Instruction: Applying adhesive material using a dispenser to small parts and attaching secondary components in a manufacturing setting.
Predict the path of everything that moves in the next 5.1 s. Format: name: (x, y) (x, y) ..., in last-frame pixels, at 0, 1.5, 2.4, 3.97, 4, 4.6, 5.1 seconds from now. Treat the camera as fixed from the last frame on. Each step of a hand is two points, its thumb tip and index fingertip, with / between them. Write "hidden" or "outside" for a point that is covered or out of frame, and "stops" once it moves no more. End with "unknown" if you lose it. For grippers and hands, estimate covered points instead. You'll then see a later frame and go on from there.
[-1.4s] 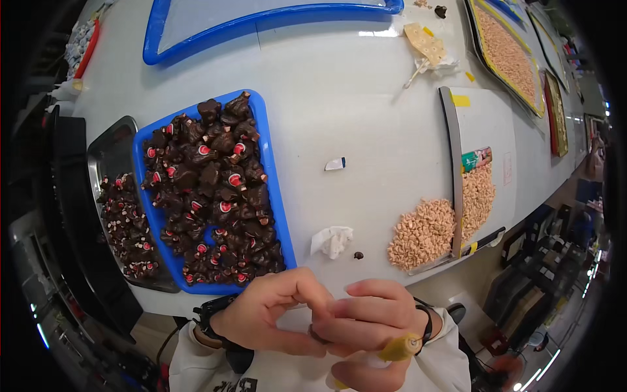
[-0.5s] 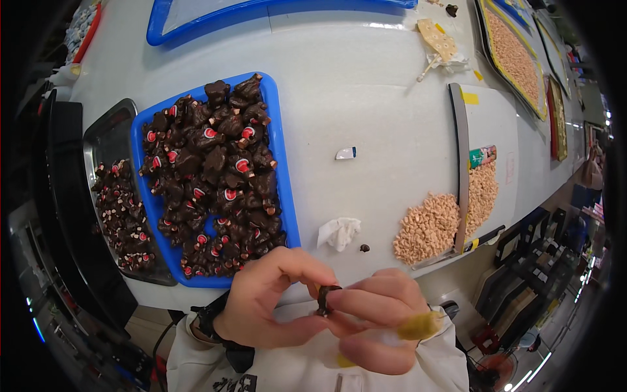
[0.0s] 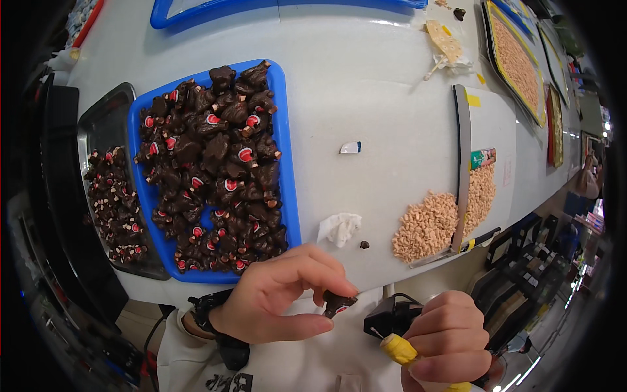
glue bottle with yellow tape: (439, 376) (405, 357) (401, 363) (402, 251) (402, 251) (419, 341) (470, 341)
dark brown figurine with red emblem: (337, 304) (333, 289) (338, 298) (333, 306) (333, 305) (345, 314) (314, 344)
left hand: (327, 324)/(350, 287) (324, 312)/(341, 268) (325, 319)/(346, 275) (320, 332)/(343, 284) (320, 333)/(342, 283) (329, 338)/(349, 290) (313, 354)/(334, 333)
right hand: outside/(415, 361) (367, 340)/(377, 337) (365, 339)/(382, 342) (405, 245)/(401, 231) (405, 245)/(400, 231) (359, 309)/(423, 333) (424, 315)/(471, 331)

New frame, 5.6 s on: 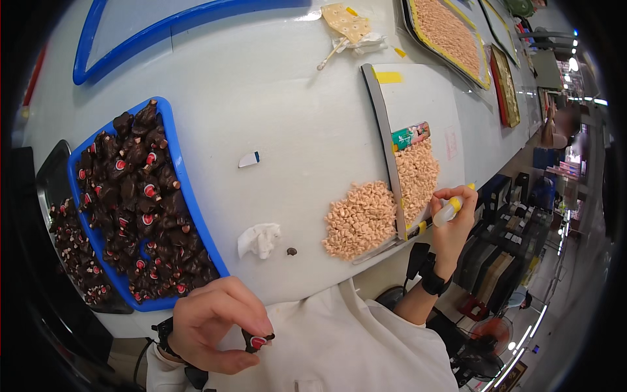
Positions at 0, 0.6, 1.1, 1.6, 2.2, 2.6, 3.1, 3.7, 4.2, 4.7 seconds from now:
glue bottle with yellow tape: (450, 209) (454, 214) (357, 337) (336, 346) (349, 358) (428, 295) (417, 267) (418, 274) (360, 342) (297, 344)
dark brown figurine with red emblem: (257, 340) (257, 339) (261, 325) (256, 322) (250, 323) (233, 382) (86, 297) hidden hidden hidden
dark brown figurine with red emblem: hidden hidden hidden hidden hidden hidden hidden (149, 270) (256, 319) (249, 329)
tiny beige plastic part: hidden hidden (280, 331) (264, 325) (262, 316) hidden hidden hidden hidden hidden
left hand: (261, 360)/(259, 325) (259, 357)/(263, 321) (252, 347)/(270, 301) (242, 341)/(265, 297) (238, 340)/(254, 300) outside/(248, 379) (95, 285)/(72, 265) (155, 265)/(149, 257) (259, 334)/(279, 301) (240, 352)/(257, 302)
right hand: (438, 198)/(451, 192) (443, 202)/(458, 198) (283, 332)/(317, 340) (274, 331)/(324, 343) outside/(322, 360) (480, 294)/(423, 288) (477, 254)/(413, 258) (471, 272)/(413, 259) (310, 369)/(353, 337) (247, 330)/(266, 340)

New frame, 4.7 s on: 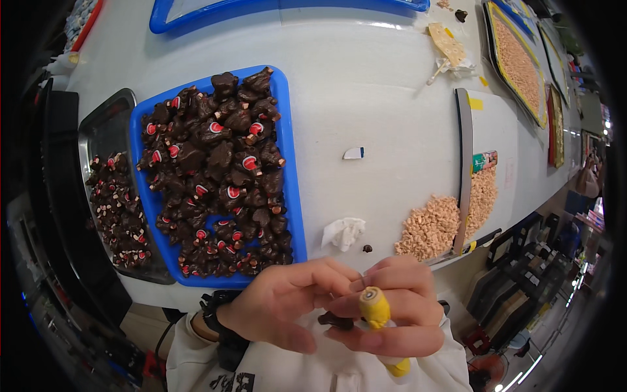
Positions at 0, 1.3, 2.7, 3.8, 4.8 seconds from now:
glue bottle with yellow tape: (385, 335) (417, 360) (418, 244) (420, 327) (430, 342)
dark brown figurine with red emblem: (337, 319) (338, 315) (337, 311) (338, 344) (333, 315)
left hand: (322, 342)/(349, 293) (331, 345)/(350, 300) (330, 339)/(343, 283) (322, 366)/(367, 296) (318, 341)/(334, 284)
right hand: (325, 320)/(367, 330) (367, 360)/(380, 347) (410, 241)/(410, 224) (369, 324)/(382, 321) (370, 308)/(417, 331)

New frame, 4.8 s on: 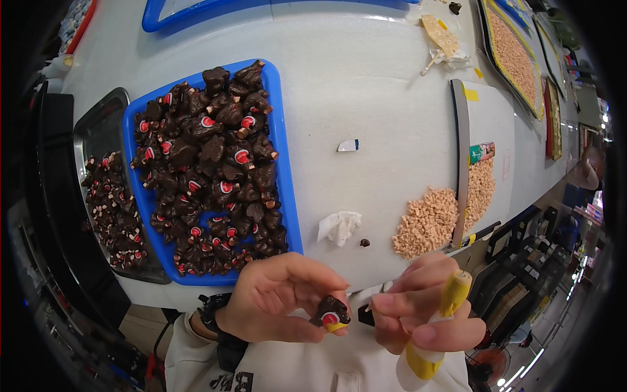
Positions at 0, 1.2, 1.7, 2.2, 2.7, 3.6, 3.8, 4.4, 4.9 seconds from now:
glue bottle with yellow tape: (432, 338) (428, 369) (413, 361) (424, 369) (433, 369) (426, 355) (419, 350) (436, 355) (418, 353)
left hand: (316, 340)/(332, 280) (329, 337)/(351, 288) (330, 342)/(346, 295) (327, 336)/(335, 286) (324, 336)/(335, 284) (329, 338)/(348, 290) (328, 334)/(347, 288) (329, 335)/(346, 285) (330, 330)/(337, 280)
right hand: (370, 305)/(419, 328) outside/(411, 363) (361, 341)/(386, 342) (370, 347)/(395, 347) (388, 345)/(405, 354) (405, 381)/(390, 340) outside/(389, 332) outside/(407, 341) outside/(384, 338)

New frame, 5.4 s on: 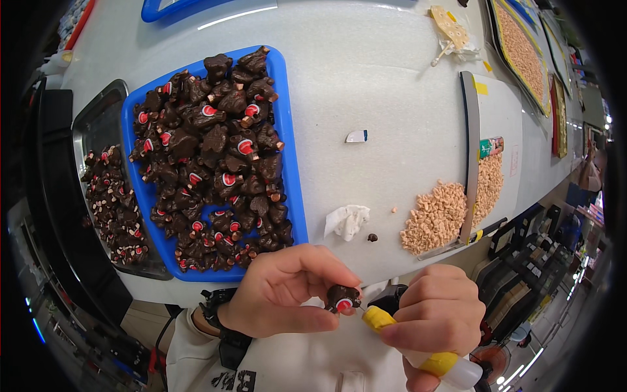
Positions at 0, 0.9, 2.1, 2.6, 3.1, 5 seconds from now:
glue bottle with yellow tape: (423, 352) (428, 340) (421, 329) (440, 326) (431, 322) (410, 228)
dark brown figurine with red emblem: (342, 299) hidden (320, 300) (326, 303) (329, 301) (336, 311)
right hand: outside/(400, 335) outside/(422, 328) (398, 357)/(383, 330) (447, 384)/(424, 319) (430, 374)/(413, 313) (400, 232)/(402, 212)

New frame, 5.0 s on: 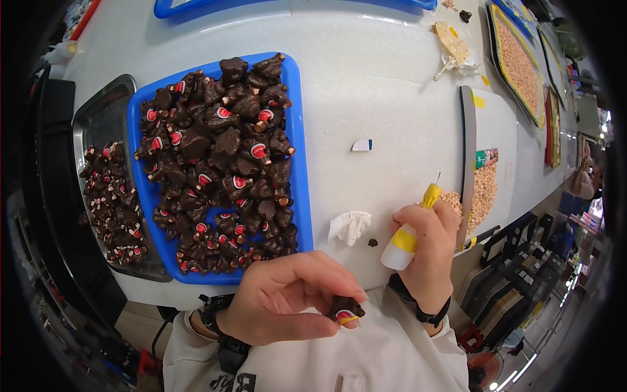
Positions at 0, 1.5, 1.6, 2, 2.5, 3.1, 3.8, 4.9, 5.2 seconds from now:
glue bottle with yellow tape: (409, 233) (413, 322) (413, 323) (421, 315) (441, 319) (431, 306) (518, 239) (434, 315) (432, 308)
dark brown figurine with red emblem: (345, 311) (334, 300) (334, 300) (340, 303) (346, 311) (345, 301) (351, 308) (357, 319) (357, 313)
tiny beige plastic part: hidden (336, 323) (336, 322) (344, 321) (365, 319) (361, 307) hidden hidden hidden
left hand: (333, 331)/(344, 288) (334, 305)/(328, 303) (334, 304)/(329, 304) (339, 305)/(335, 306) (347, 314)/(348, 298) (344, 309)/(349, 295) (355, 324)/(352, 295) (354, 337)/(385, 270) (355, 327)/(385, 267)
right hand: (399, 238)/(402, 218) (349, 330)/(375, 337) (349, 330)/(375, 336) (351, 323)/(382, 324) (359, 311)/(431, 314) (360, 308)/(412, 302) (508, 226)/(523, 226) (380, 307)/(398, 311) (385, 313)/(396, 302)

